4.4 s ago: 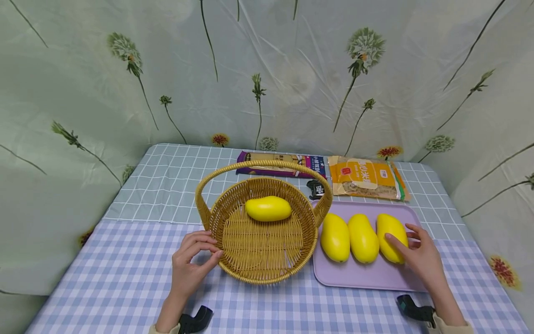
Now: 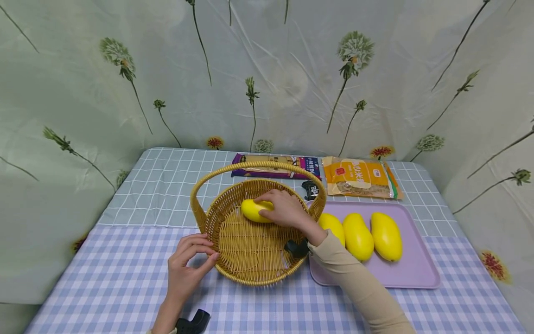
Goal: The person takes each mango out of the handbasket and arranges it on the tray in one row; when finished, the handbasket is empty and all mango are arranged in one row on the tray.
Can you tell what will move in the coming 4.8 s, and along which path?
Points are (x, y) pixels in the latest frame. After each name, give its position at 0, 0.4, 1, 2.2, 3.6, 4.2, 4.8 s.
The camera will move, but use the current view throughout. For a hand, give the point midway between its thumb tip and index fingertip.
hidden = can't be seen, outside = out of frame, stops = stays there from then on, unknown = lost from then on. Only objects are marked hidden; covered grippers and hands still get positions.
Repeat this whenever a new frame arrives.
yellow mango: (264, 211) (263, 212) (262, 217) (262, 221) (257, 213) (262, 222) (278, 234)
right hand: (254, 208) (253, 210) (254, 214) (251, 218) (247, 210) (252, 220) (273, 231)

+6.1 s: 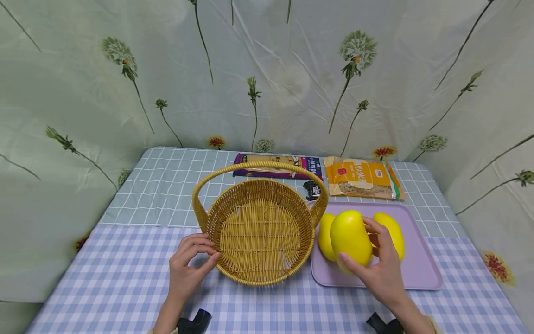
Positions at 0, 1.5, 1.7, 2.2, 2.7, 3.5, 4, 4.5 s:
yellow mango: (351, 240) (416, 223) (419, 223) (420, 228) (418, 234) stops
right hand: (351, 237) (420, 220) (425, 220) (426, 224) (423, 228) stops

